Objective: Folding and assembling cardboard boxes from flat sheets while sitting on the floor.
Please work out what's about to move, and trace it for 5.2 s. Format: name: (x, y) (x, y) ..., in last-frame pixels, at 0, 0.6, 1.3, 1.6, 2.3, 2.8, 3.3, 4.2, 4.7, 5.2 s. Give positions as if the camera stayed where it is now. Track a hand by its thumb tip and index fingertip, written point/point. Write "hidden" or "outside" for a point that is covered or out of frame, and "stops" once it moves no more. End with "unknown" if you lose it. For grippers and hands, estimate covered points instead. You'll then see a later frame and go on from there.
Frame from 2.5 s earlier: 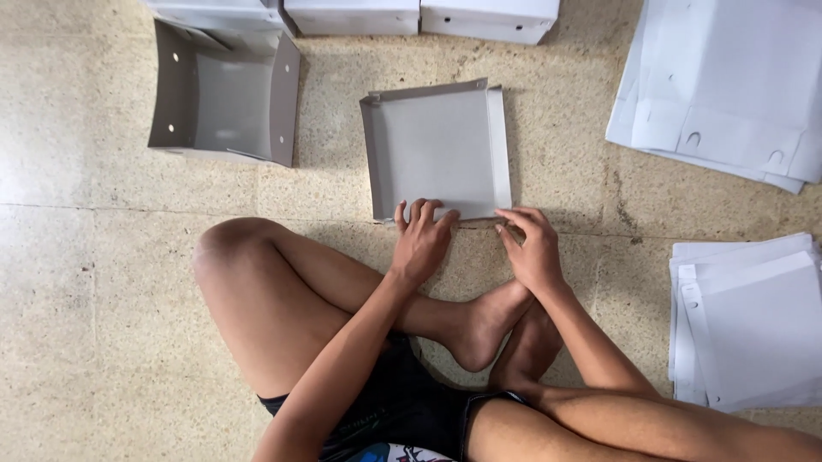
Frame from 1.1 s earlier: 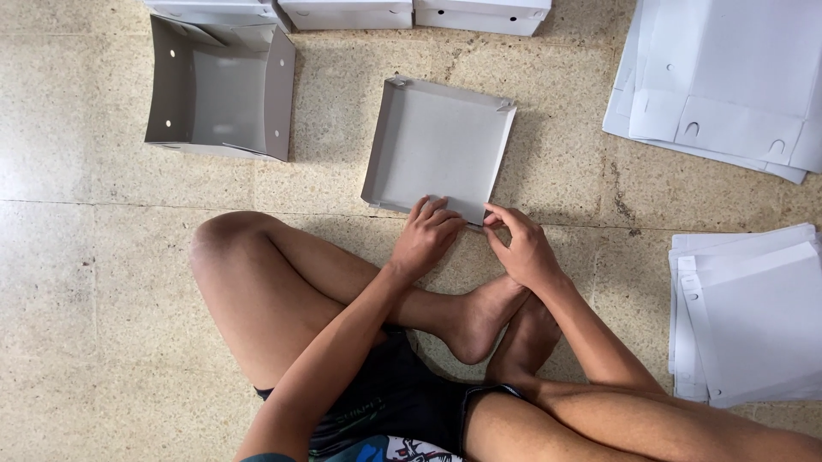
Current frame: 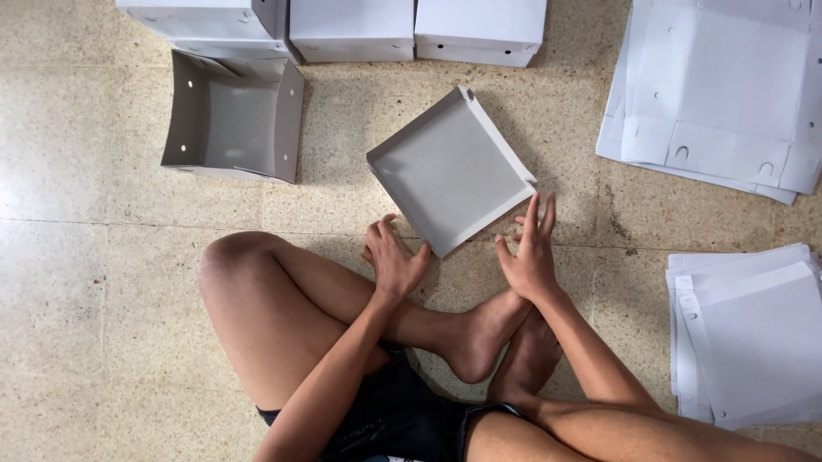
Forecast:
shallow white and grey cardboard box lid: (451, 169) (443, 173) (445, 172) (446, 169) (459, 164) (458, 166) (448, 157) (417, 173) (433, 173) (439, 167)
left hand: (428, 246)/(396, 215) (393, 228)/(389, 213) (411, 242)/(391, 211) (400, 230)/(387, 209) (397, 217)/(393, 203) (394, 221)/(389, 206) (455, 243)/(461, 216) (405, 229)/(382, 176) (384, 231)/(365, 197) (391, 232)/(379, 207)
right hand: (501, 240)/(539, 192) (499, 234)/(515, 204) (500, 226)/(507, 218) (495, 234)/(500, 215) (507, 232)/(511, 214) (502, 237)/(502, 217) (491, 239)/(492, 218) (474, 248)/(468, 220) (484, 234)/(494, 192) (487, 234)/(491, 214)

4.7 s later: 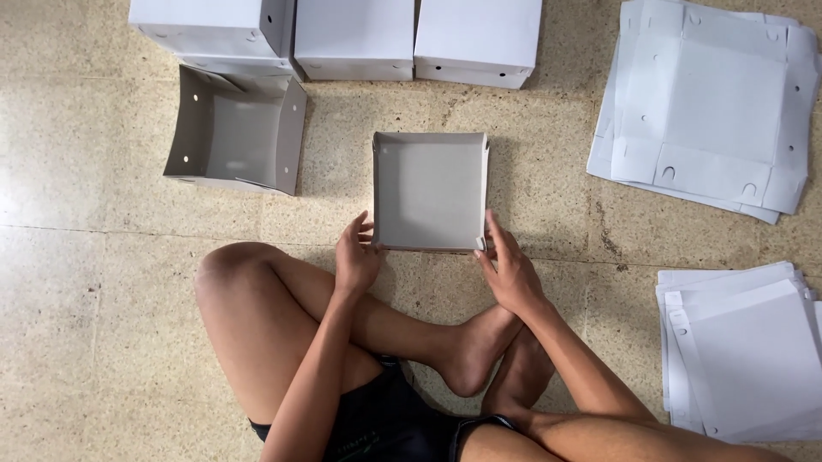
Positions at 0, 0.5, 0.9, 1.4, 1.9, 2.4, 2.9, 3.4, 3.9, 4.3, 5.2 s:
shallow white and grey cardboard box lid: (430, 191) (437, 185) (441, 183) (440, 186) (443, 182) (445, 182) (447, 180) (443, 174) (443, 173) (444, 178) (449, 174)
left hand: (382, 246)/(364, 213) (389, 247)/(378, 223) (384, 242)/(381, 225) (387, 241)/(382, 228) (391, 236)/(385, 222) (388, 235)/(385, 221) (393, 235)/(387, 219) (400, 232)/(377, 198) (399, 230)/(371, 188) (420, 239)/(407, 199) (464, 245)/(469, 232)
right hand: (479, 250)/(489, 210) (482, 251)/(486, 231) (486, 249)/(489, 232) (488, 249)/(491, 236) (485, 247)/(491, 240) (487, 245)/(491, 242) (490, 245)/(496, 239) (486, 249)/(490, 235) (501, 241)/(498, 224) (506, 307)/(508, 296) (520, 331)/(545, 311)

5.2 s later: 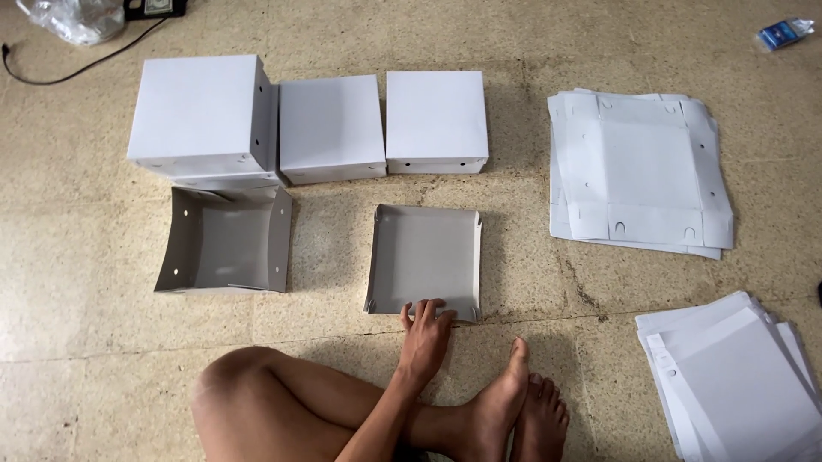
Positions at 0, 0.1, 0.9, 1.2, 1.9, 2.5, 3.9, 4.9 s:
shallow white and grey cardboard box lid: (425, 262) (426, 264) (469, 291) (466, 291) (459, 280) (463, 285) (454, 283) (448, 281)
left hand: (449, 327)/(452, 314) (450, 325)/(452, 315) (497, 376)/(495, 364) (494, 370)/(493, 359) (484, 352)/(485, 344) (491, 361)/(491, 351) (495, 361)/(496, 348) (491, 350)/(492, 341)
right hand: (517, 407)/(537, 382) (511, 370)/(522, 360) (514, 344)/(506, 349) (501, 347)/(494, 347) (500, 342)/(504, 339) (502, 358)/(505, 359) (504, 355)/(509, 357) (500, 351)/(506, 345)

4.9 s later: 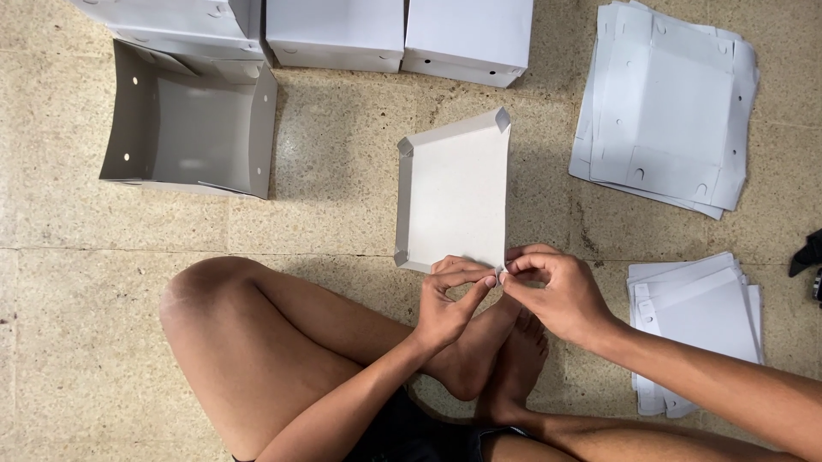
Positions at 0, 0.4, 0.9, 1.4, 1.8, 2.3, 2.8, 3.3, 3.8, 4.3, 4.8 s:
shallow white and grey cardboard box lid: (453, 201) (445, 197) (443, 198) (451, 200) (448, 197) (442, 198) (426, 202) (429, 196) (429, 199) (436, 197) (451, 199)
left hand: (494, 282)/(498, 273) (492, 279)/(497, 272) (489, 276)/(495, 269) (489, 278)/(494, 268) (493, 280)/(494, 271) (493, 282)/(492, 273) (490, 276)/(489, 266) (485, 274)/(485, 263) (488, 277)/(482, 254) (487, 276)/(479, 253) (491, 279)/(484, 272)
right hand: (503, 284)/(509, 279) (500, 283)/(505, 278) (501, 282)/(495, 270) (500, 280)/(502, 276) (501, 282)/(508, 278) (501, 284)/(508, 281) (501, 282)/(498, 279) (496, 283)/(487, 270) (495, 283)/(486, 269) (498, 286)/(497, 235) (499, 296)/(507, 224)

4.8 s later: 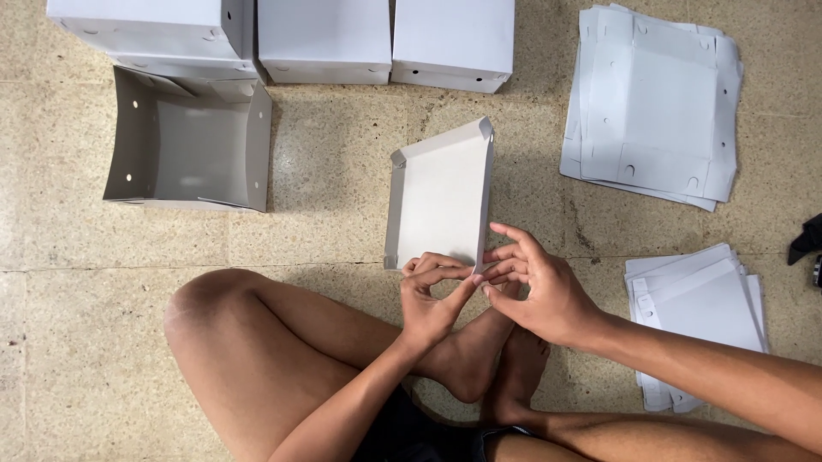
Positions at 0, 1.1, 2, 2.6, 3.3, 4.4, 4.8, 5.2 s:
shallow white and grey cardboard box lid: (441, 203) (462, 175) (485, 190) (444, 242) (487, 244) (427, 214) (424, 221) (432, 199)
left hand: (483, 278)/(476, 272) (393, 247)/(399, 244) (428, 252)/(416, 237) (490, 316)/(493, 306) (544, 270)/(552, 258) (496, 228)/(503, 219) stops
right hand: (492, 294)/(496, 224) (517, 245)/(554, 187) (526, 242)/(533, 205) (497, 314)/(474, 281) (540, 290)/(554, 224) (498, 254)/(502, 182) (516, 247)/(525, 199) (504, 255)/(514, 215)

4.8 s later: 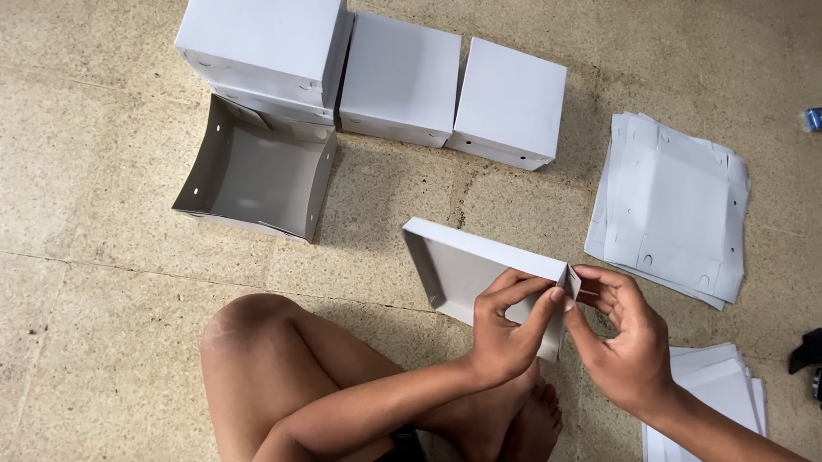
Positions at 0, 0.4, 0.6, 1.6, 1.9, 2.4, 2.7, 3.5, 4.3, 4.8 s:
shallow white and grey cardboard box lid: (483, 277) (494, 259) (492, 268) (492, 280) (491, 278) (496, 280) (500, 278) (498, 280) (494, 282) (491, 282)
left hand: (556, 297)/(562, 284) (551, 299)/(558, 286) (553, 299)/(558, 287) (549, 293)/(555, 293) (547, 292)/(554, 291) (559, 302)/(559, 296) stops
right hand: (567, 315)/(580, 272) (556, 320)/(569, 285) (559, 316)/(566, 289) (560, 303)/(564, 289) (564, 301)/(562, 285) (570, 301)/(565, 286) (570, 302)/(565, 289) (573, 303)/(566, 294) stops

